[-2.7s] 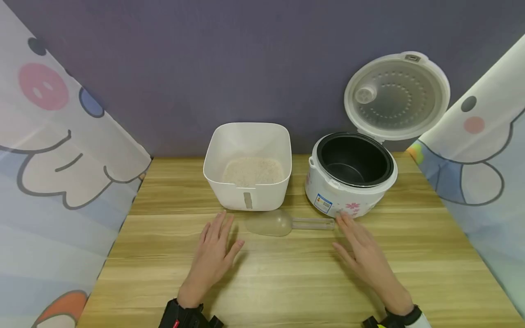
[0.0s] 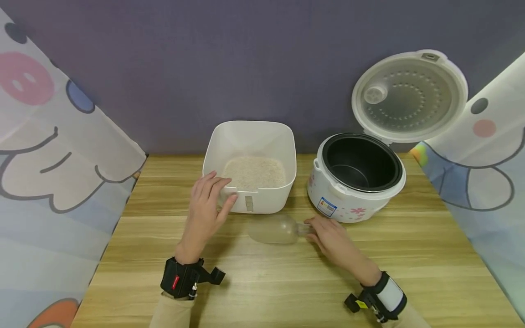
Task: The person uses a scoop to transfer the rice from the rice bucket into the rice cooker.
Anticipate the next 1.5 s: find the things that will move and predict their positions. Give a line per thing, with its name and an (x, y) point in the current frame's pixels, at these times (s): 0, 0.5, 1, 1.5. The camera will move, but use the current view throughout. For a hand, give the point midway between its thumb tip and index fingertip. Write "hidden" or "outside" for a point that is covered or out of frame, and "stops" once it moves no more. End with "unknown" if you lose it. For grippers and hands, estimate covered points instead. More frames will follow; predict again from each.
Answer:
clear plastic scoop: (285, 230) (299, 217) (316, 153) (280, 139)
right hand: (308, 232) (325, 224) (336, 174) (301, 145)

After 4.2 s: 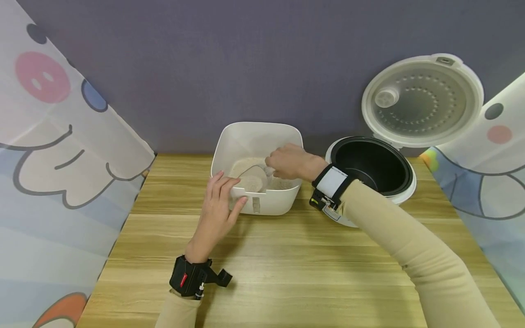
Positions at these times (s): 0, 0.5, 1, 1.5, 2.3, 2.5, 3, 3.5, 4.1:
clear plastic scoop: (258, 177) (256, 178) (255, 179) (256, 178) (256, 176) (256, 174) (257, 167) (263, 161) (278, 158)
right hand: (274, 172) (271, 179) (268, 180) (268, 179) (267, 173) (268, 171) (272, 164) (278, 160) (297, 159)

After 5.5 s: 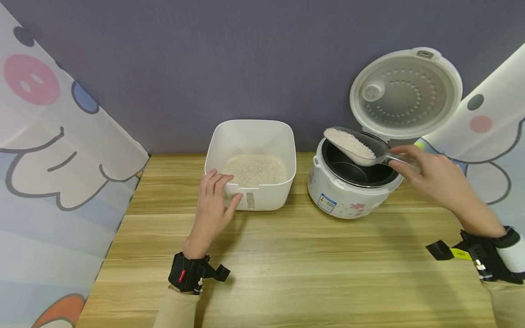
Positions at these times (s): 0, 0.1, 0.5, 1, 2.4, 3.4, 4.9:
clear plastic scoop: (372, 149) (377, 150) (391, 153) (394, 153) (389, 145) (388, 149) (309, 132)
right hand: (396, 155) (403, 155) (422, 159) (424, 154) (422, 143) (421, 150) (335, 128)

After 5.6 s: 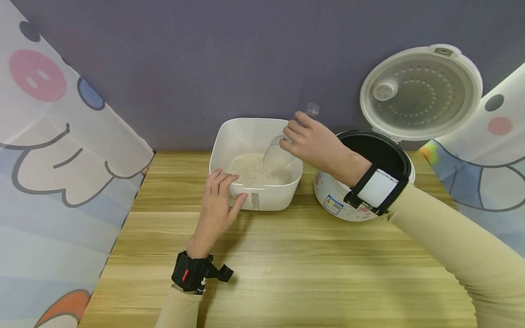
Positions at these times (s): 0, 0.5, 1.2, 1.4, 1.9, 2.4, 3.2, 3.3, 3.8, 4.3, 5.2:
clear plastic scoop: (281, 151) (276, 160) (273, 169) (270, 171) (263, 175) (260, 177) (256, 177) (256, 176) (255, 173) (258, 171) (267, 154)
right hand: (293, 136) (282, 147) (282, 157) (281, 160) (275, 169) (271, 175) (263, 174) (263, 173) (262, 168) (268, 167) (284, 150)

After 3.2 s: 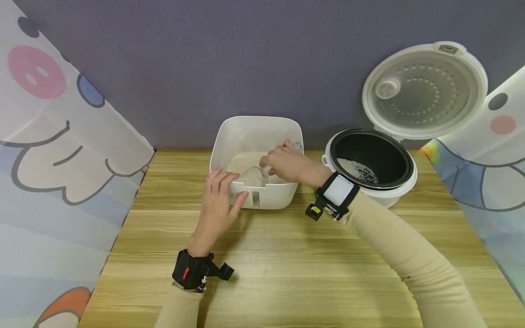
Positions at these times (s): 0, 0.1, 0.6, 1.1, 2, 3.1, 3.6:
clear plastic scoop: (257, 176) (257, 175) (256, 172) (258, 170) (268, 153) (308, 137) (348, 140)
right hand: (264, 173) (264, 172) (263, 167) (268, 165) (285, 149) (331, 133) (376, 138)

